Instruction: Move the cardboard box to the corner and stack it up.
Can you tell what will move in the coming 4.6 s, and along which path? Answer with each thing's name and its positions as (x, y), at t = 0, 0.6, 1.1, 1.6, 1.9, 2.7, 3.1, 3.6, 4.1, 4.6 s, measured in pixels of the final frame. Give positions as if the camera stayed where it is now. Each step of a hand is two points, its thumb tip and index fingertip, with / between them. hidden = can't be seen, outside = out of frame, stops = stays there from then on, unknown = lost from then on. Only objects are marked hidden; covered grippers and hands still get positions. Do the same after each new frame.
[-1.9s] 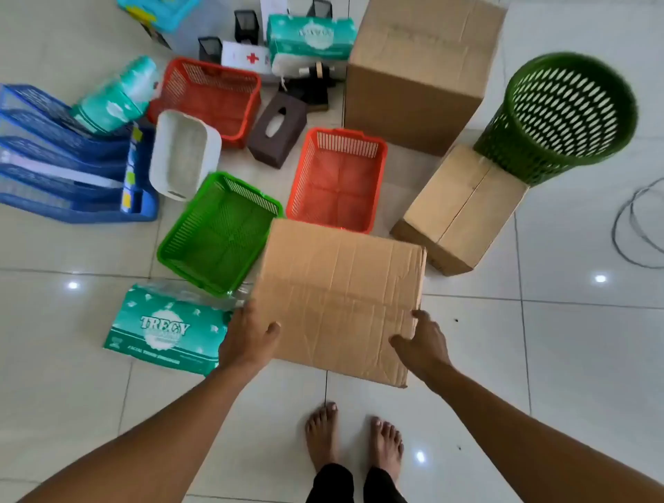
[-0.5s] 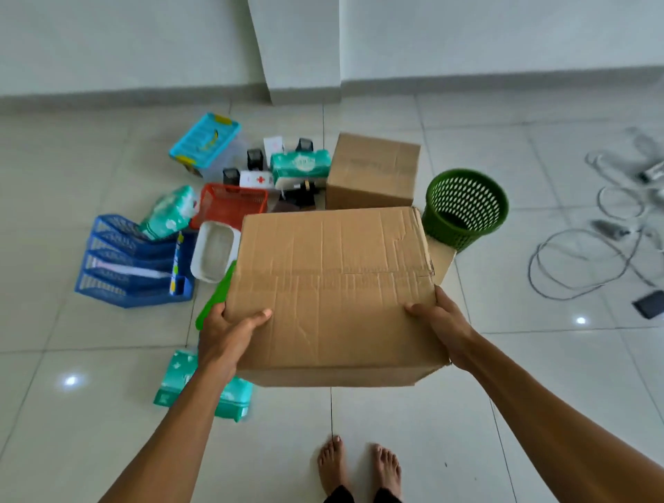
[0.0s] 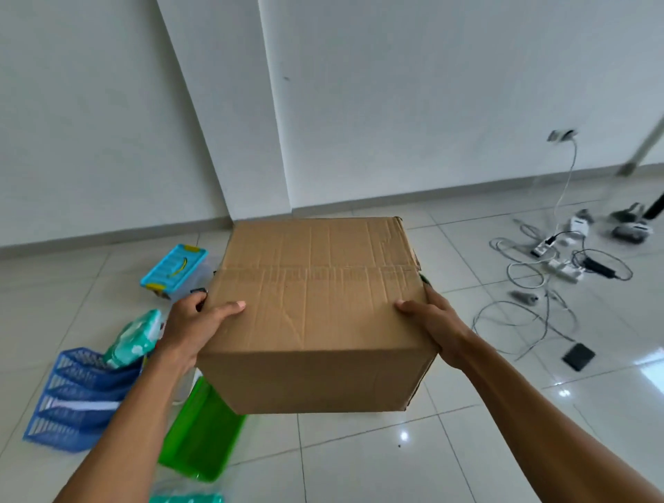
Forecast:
large creased cardboard box: (316, 306) (464, 243) (465, 184) (453, 148) (440, 137) (368, 128) (344, 137) (324, 164) (318, 195) (318, 199)
left hand: (245, 303)/(230, 302) (401, 226)/(394, 221) (425, 163)/(411, 165) (421, 130)/(413, 134) (411, 125)/(404, 127) (351, 130)/(340, 129) (328, 140)/(314, 139) (307, 170)/(297, 169) (302, 206)/(293, 203) (303, 210)/(294, 206)
right hand: (397, 302)/(401, 287) (537, 227)/(528, 221) (515, 168)/(511, 168) (490, 136)/(486, 138) (468, 125)/(464, 128) (392, 125)/(391, 126) (362, 133)/(364, 137) (344, 161)/(347, 163) (336, 191)/(337, 192) (340, 198)/(340, 196)

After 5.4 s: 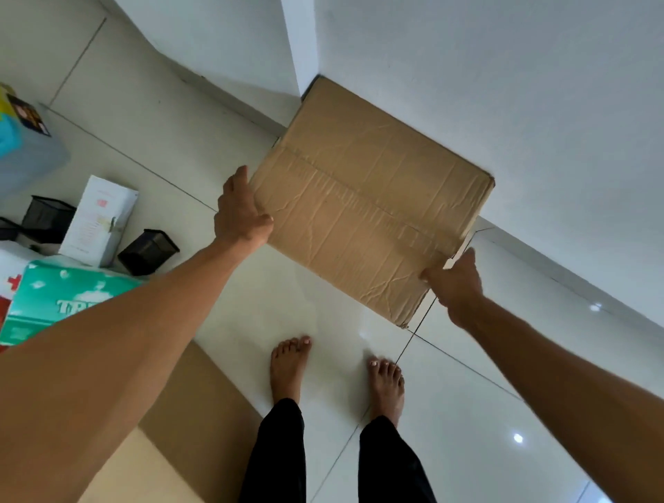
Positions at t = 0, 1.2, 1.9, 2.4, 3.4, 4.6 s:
large creased cardboard box: (368, 200) (409, 143) stops
large taped cardboard box: (176, 441) (167, 448) (151, 447) (195, 347) (383, 165) (426, 147)
left hand: (269, 214)/(243, 168) outside outside outside (288, 270)/(264, 297) (274, 265)/(260, 255)
right hand: (423, 273)/(453, 252) outside/(169, 452) outside/(150, 434) (123, 353)/(167, 229) (380, 112)/outside (286, 202)/(286, 81)

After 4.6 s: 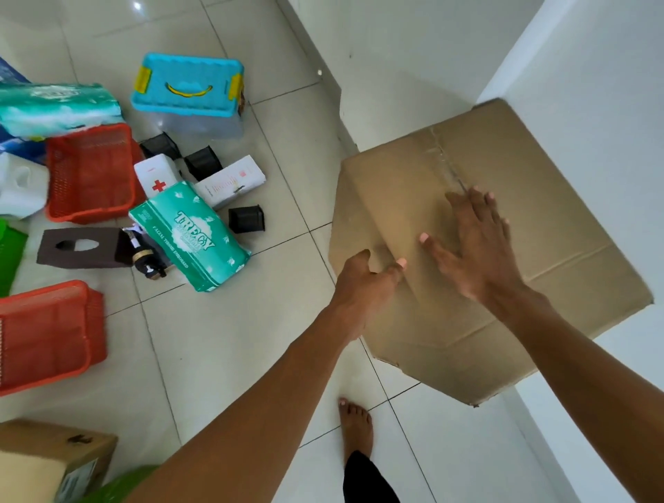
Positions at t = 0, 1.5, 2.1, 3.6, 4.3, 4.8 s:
large taped cardboard box: (488, 254) hidden hidden (389, 287) stops
small cardboard box: (52, 462) (52, 462) (7, 439) (420, 216) (490, 214) (489, 200)
left hand: (408, 253)/(390, 250) outside outside unknown
right hand: (424, 234)/(450, 192) (25, 486)/(36, 464) outside unknown

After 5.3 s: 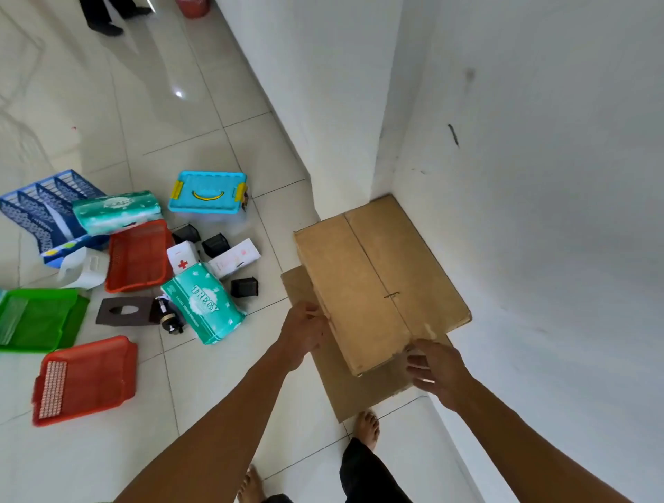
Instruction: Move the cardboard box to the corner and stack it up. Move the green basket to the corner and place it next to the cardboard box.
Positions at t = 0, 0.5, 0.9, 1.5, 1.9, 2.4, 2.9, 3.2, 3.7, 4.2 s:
small cardboard box: (379, 282) (372, 297) stops
round green basket: outside outside outside outside outside outside outside outside outside (376, 484)
left hand: (326, 313)/(320, 311) (150, 433)/(151, 429) outside outside outside outside outside outside outside (314, 501)/(315, 490)
right hand: (412, 342)/(412, 350) (254, 431)/(259, 432) outside outside outside outside outside outside outside outside

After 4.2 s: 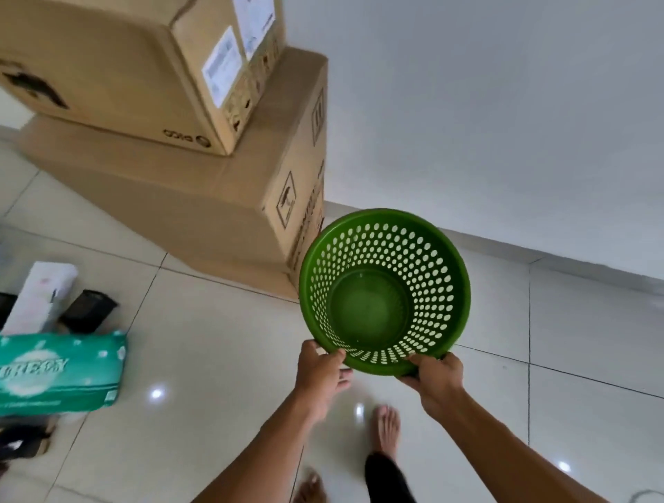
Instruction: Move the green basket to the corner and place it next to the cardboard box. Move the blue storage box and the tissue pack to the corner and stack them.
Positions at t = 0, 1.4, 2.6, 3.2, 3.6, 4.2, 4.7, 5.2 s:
round green basket: (384, 292) (370, 256) (375, 269) (375, 269) (375, 269) hidden hidden hidden
left hand: (341, 351)/(333, 345) (336, 282)/(330, 273) (187, 323)/(193, 319) (33, 436)/(47, 429) outside outside outside outside
right hand: (408, 360)/(416, 352) (392, 283)/(397, 290) (289, 254)/(276, 259) (74, 384)/(81, 391) (6, 397)/(24, 401) outside outside outside

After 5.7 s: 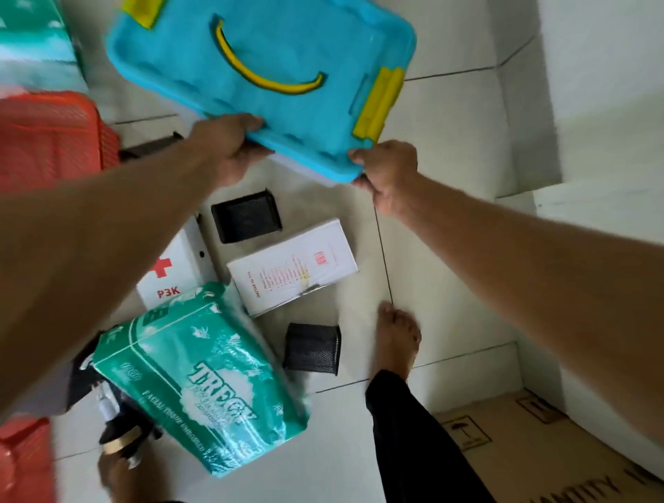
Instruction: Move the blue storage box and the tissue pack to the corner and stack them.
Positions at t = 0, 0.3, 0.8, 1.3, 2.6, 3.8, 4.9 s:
blue-lidded storage box: (265, 73) (380, 93) (492, 301) (505, 324) (444, 345) stops
teal Trecy tissue pack: (202, 379) (202, 379) (202, 379) (202, 379) (199, 390) (588, 370) (537, 472)
left hand: (262, 128)/(260, 118) (340, 183)/(333, 167) (443, 349)/(432, 323) (466, 372)/(454, 353) (184, 359)/(169, 319) (590, 311)/(537, 273) (33, 314)/(44, 294)
right hand: (347, 158)/(355, 155) (425, 255)/(447, 254) (471, 418)/(480, 416) (467, 421)/(480, 423) (281, 417)/(265, 406) (608, 421)/(559, 410) (189, 344)/(233, 305)

